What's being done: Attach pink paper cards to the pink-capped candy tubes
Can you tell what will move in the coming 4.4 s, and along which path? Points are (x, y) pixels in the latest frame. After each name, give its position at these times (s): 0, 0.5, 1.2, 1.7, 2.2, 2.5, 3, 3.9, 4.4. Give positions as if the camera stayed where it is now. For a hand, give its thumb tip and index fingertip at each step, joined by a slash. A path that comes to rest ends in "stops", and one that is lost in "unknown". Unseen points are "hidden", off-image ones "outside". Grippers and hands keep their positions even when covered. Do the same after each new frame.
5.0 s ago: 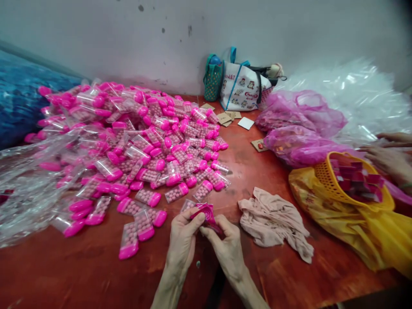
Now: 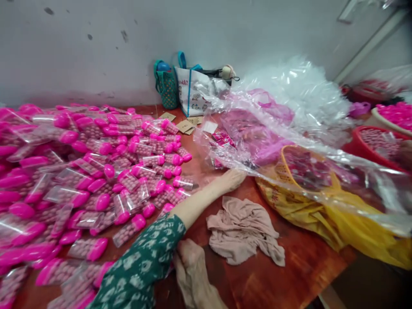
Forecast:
pink printed card sleeve: hidden hidden (164, 243) (154, 254) (140, 277) (137, 283) (121, 303) outside (70, 301)
pink-capped candy tube: (141, 254) (141, 254) (141, 254) (141, 254) (141, 254) (141, 254) (141, 254) (125, 269) (121, 274)
large clear plastic bag: (264, 142) (219, 117) (232, 117) (242, 125) stops
left hand: (243, 180)/(250, 182) (227, 142)/(231, 143) (223, 166)/(224, 167) (142, 268)/(141, 257) (139, 286)/(142, 279) (138, 286)/(145, 289) (115, 303)/(116, 299) outside (65, 306)/(67, 292)
right hand: (172, 253)/(172, 237) (173, 247)/(172, 233) (173, 247)/(173, 237) (171, 264)/(162, 266) (158, 281)/(149, 283) (144, 293)/(144, 277) (142, 295)/(134, 294) (123, 276)/(123, 276) (103, 287)/(116, 285)

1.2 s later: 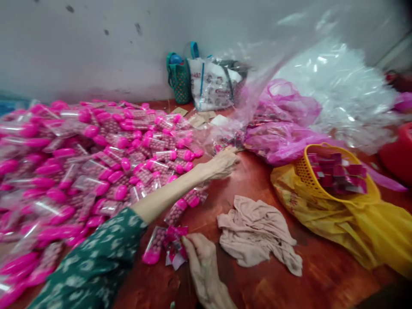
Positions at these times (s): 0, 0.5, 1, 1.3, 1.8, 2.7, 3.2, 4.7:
pink printed card sleeve: (176, 237) (166, 248) (153, 267) (151, 273) (136, 289) (87, 289) (93, 280) (110, 258)
pink-capped candy tube: (154, 245) (154, 245) (154, 245) (154, 245) (154, 245) (138, 258) (134, 263) (139, 266)
large clear plastic bag: (248, 112) (257, 120) stops
left hand: (236, 164)/(238, 165) (155, 260)/(154, 250) (152, 276)/(155, 270) (152, 276)/(158, 279) (131, 288)/(132, 285) (75, 297)/(77, 289) (90, 284)/(91, 272) (112, 264)/(107, 253)
right hand: (184, 241)/(184, 232) (182, 259)/(174, 259) (170, 273)/(161, 274) (157, 283)/(156, 267) (154, 284)/(147, 282) (138, 263)/(138, 263) (121, 273)/(132, 272) (136, 267)/(139, 261)

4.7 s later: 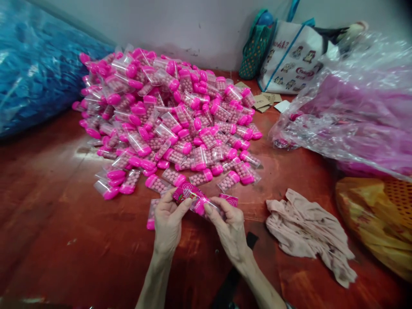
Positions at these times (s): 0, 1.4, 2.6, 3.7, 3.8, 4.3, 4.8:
pink printed card sleeve: (187, 193) (207, 189) (230, 196) (222, 193) (220, 190) (217, 193) (196, 189)
left hand: (190, 199)/(185, 189) (207, 207)/(210, 201) (219, 217)/(218, 208) (205, 206)/(206, 196) (205, 204)/(207, 195) (201, 202)/(206, 197) (194, 197)/(193, 197)
right hand: (207, 208)/(205, 205) (214, 209)/(218, 193) (215, 203)/(216, 206) (209, 207)/(208, 207) (212, 205)/(210, 203) (209, 206)/(204, 204) (198, 214)/(200, 220)

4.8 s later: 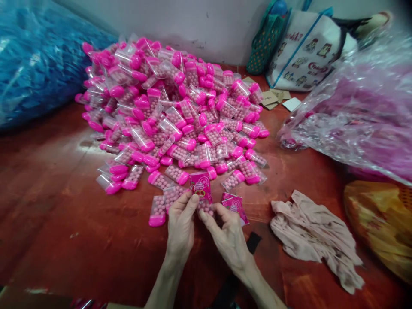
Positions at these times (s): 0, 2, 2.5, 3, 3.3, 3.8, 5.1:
pink printed card sleeve: (201, 187) (178, 217) hidden hidden hidden hidden hidden
pink printed card sleeve: hidden hidden (237, 213) (237, 213) (237, 213) (235, 208) (247, 214)
pink-capped candy tube: (205, 204) (185, 223) hidden hidden hidden hidden hidden
beige cloth rag: (314, 233) (314, 233) (322, 237) (324, 236) (327, 237) (320, 235) (320, 235)
left hand: (198, 195)/(197, 195) (175, 224)/(188, 222) unknown
right hand: (203, 213)/(204, 219) (213, 235)/(214, 234) (286, 220)/(282, 217) unknown

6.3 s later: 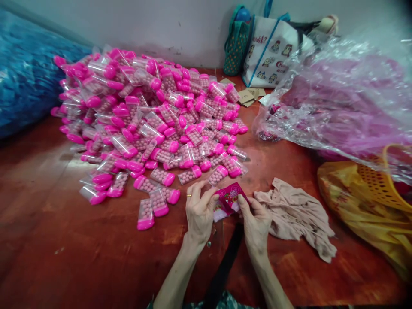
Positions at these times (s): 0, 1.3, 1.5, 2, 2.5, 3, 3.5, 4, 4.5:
pink printed card sleeve: (230, 197) (219, 199) (218, 198) (217, 197) (215, 197) (212, 202) (187, 195) (181, 194) (177, 192)
left hand: (218, 196)/(219, 189) (211, 197)/(215, 200) (210, 198)/(215, 203) (212, 200)/(208, 197) (211, 203)/(214, 200) (207, 197)/(206, 196) (183, 189)/(178, 189) (178, 190)/(171, 188) (172, 189)/(168, 189)
right hand: (240, 198)/(236, 201) (223, 207)/(222, 202) (222, 207)/(222, 208) (228, 207)/(223, 217) (223, 207)/(218, 204) (221, 207)/(221, 201) (222, 178)/(226, 173) (210, 178)/(223, 163) (208, 177)/(209, 172)

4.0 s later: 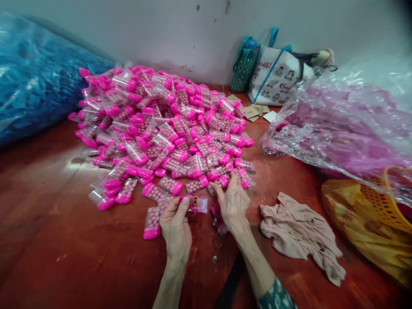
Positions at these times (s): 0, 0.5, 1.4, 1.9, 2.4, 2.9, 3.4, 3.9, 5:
pink printed card sleeve: (193, 203) (189, 202) (193, 206) (193, 197) (194, 194) (195, 193) (191, 194) (195, 191) (187, 191)
pink-capped candy tube: (221, 183) (223, 188) (214, 212) (213, 209) (209, 208) (209, 207) (208, 210) (211, 209) (199, 207)
left hand: (189, 199)/(182, 197) (184, 198)/(180, 198) (189, 200)/(184, 198) (193, 198)/(192, 193) (201, 201)/(200, 198) (202, 201)/(202, 197) (201, 202)/(201, 198) (203, 202)/(205, 199) (198, 198)/(200, 199)
right hand: (219, 189)/(232, 175) (220, 188)/(221, 183) (212, 213)/(208, 202) (211, 212)/(208, 202) (211, 212)/(207, 198) (211, 215)/(210, 193) (206, 215)/(209, 215) (208, 213)/(210, 211) (204, 215)/(200, 218)

